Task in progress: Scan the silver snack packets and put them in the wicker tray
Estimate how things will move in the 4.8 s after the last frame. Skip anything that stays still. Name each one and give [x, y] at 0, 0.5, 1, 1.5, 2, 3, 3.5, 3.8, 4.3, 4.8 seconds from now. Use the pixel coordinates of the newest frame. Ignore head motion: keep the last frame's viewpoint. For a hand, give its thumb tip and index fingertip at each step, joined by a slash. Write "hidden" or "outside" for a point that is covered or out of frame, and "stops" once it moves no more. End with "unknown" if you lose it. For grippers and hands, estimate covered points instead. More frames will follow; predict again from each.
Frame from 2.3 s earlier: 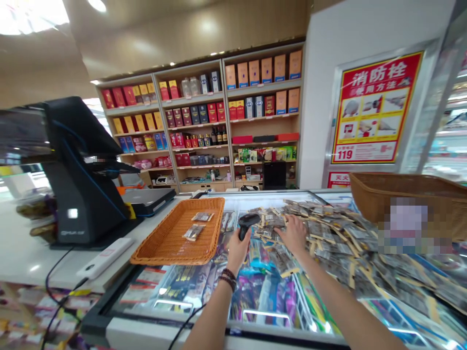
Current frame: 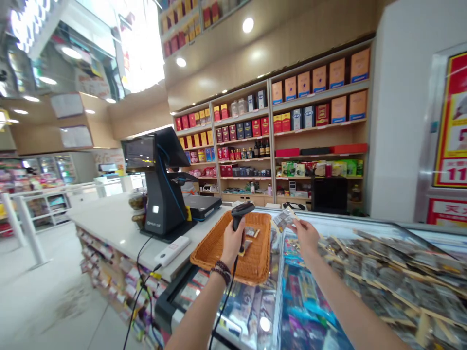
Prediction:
black handheld barcode scanner: [241, 212] [203, 224] [241, 219] [300, 239] [294, 246] [296, 245] [292, 240] [289, 237] [285, 232] [219, 217]
silver snack packet: [285, 218] [238, 233] [241, 237] stops
silver snack packet: hidden hidden hidden hidden hidden [326, 247] [328, 241] [332, 245] [320, 232] [259, 222]
left hand: [247, 217]/[242, 230] [208, 227]/[205, 237] [246, 226]/[241, 238] [307, 246]/[301, 256] [301, 253]/[298, 265] [304, 253]/[298, 264] unknown
right hand: [294, 216]/[295, 221] [241, 228]/[244, 231] [286, 238]/[283, 236] [361, 266]/[370, 260] [345, 263]/[340, 250] [333, 245]/[328, 249] [337, 248]/[333, 250] [337, 249]/[334, 250] [328, 230]/[326, 235] [263, 217]/[263, 224]

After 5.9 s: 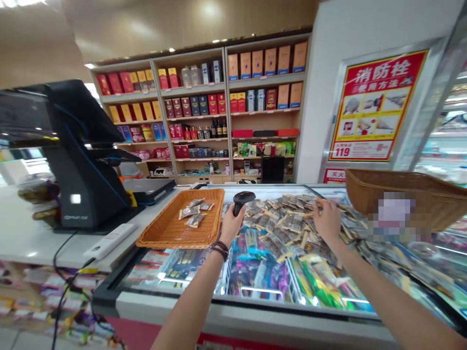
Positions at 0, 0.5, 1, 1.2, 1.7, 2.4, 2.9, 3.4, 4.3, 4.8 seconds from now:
black handheld barcode scanner: [242, 199] [249, 209] [244, 209] [243, 209] [245, 210] [249, 212] [251, 209] [234, 198] [158, 204] [219, 192]
silver snack packet: hidden hidden [268, 212] [266, 212] [266, 201] [272, 200] [272, 197] [264, 194] [203, 207] hidden
left hand: [247, 205]/[241, 213] [253, 214]/[249, 223] [248, 214]/[245, 223] [247, 214]/[245, 223] [249, 216]/[245, 224] [253, 218]/[251, 224] [255, 217]/[250, 222] [236, 205]/[232, 213] [165, 208]/[161, 216] [223, 197]/[217, 207]
right hand: [313, 207]/[312, 203] [287, 213]/[288, 209] unknown

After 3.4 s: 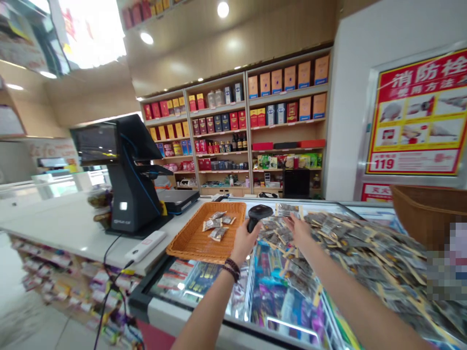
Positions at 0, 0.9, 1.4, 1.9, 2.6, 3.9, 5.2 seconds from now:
black handheld barcode scanner: [258, 214] [188, 216] [243, 207] [269, 227] [269, 230] [253, 208] [251, 212]
silver snack packet: [290, 211] [226, 221] hidden hidden hidden hidden hidden
silver snack packet: hidden hidden hidden hidden [293, 229] [286, 213] hidden
left hand: [261, 222]/[256, 230] [194, 220]/[189, 227] [247, 213]/[241, 222] [273, 234]/[270, 240] [273, 237]/[269, 243] [257, 215]/[254, 225] [256, 219]/[250, 229]
right hand: [286, 212]/[291, 216] [230, 220]/[228, 214] [301, 223]/[297, 219] [300, 238]/[286, 222] [296, 233]/[292, 224] [286, 216]/[290, 221] [301, 233]/[299, 229]

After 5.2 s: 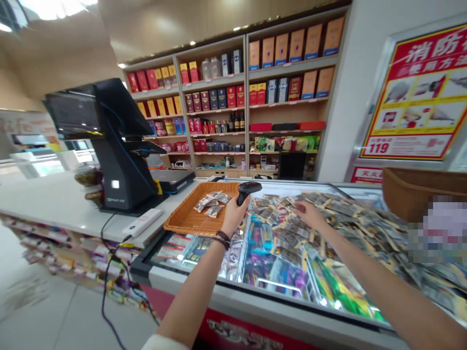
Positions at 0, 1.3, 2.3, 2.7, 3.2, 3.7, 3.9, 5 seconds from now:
black handheld barcode scanner: [247, 190] [266, 208] [208, 184] [187, 191] [210, 188] [263, 204] [266, 209] [274, 213]
silver snack packet: hidden [282, 212] [250, 188] [224, 200] hidden hidden hidden hidden
left hand: [252, 196]/[246, 205] [270, 213]/[265, 221] [212, 189]/[209, 199] [192, 194]/[190, 203] [216, 193]/[212, 204] [267, 210]/[262, 216] [270, 215]/[266, 221] [275, 221]/[272, 225]
right hand: [293, 210]/[292, 207] [290, 209]/[291, 212] [254, 186]/[257, 190] [233, 191]/[234, 190] [272, 202]/[270, 200] [293, 219]/[292, 217] [289, 221]/[292, 220] unknown

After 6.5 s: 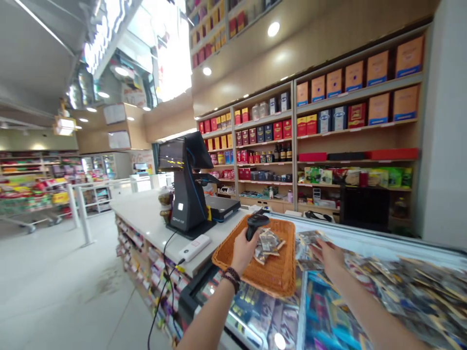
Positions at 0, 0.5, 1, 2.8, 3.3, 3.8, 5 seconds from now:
black handheld barcode scanner: [256, 223] [229, 229] [279, 227] [362, 289] [323, 249] [247, 222] [340, 257]
silver snack packet: [309, 241] [272, 240] hidden hidden hidden hidden hidden
silver snack packet: hidden hidden hidden [416, 298] [383, 272] [294, 229] [284, 241]
left hand: [261, 230]/[257, 236] [234, 233]/[229, 242] [285, 236]/[277, 245] [368, 307]/[357, 307] [329, 260]/[319, 267] [253, 228]/[247, 236] [350, 269]/[340, 276]
right hand: [312, 235]/[324, 242] [281, 238]/[281, 232] [371, 266]/[365, 260] [410, 287]/[417, 293] [384, 273]/[394, 278] [295, 231]/[301, 231] [359, 322]/[361, 309]

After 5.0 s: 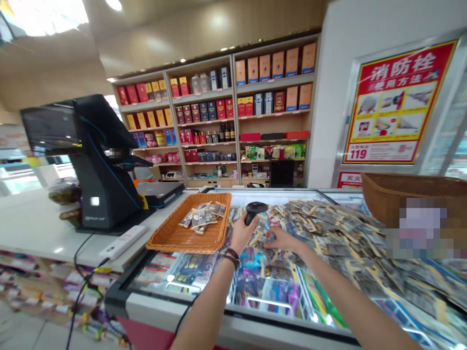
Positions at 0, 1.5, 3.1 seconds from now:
black handheld barcode scanner: [254, 210] [269, 227] [176, 215]
silver snack packet: [267, 240] [290, 221] [215, 211]
left hand: [258, 216]/[254, 222] [268, 236]/[266, 239] [179, 220]/[176, 226]
right hand: [264, 247]/[266, 239] [287, 215]/[295, 218] [228, 205]/[230, 201]

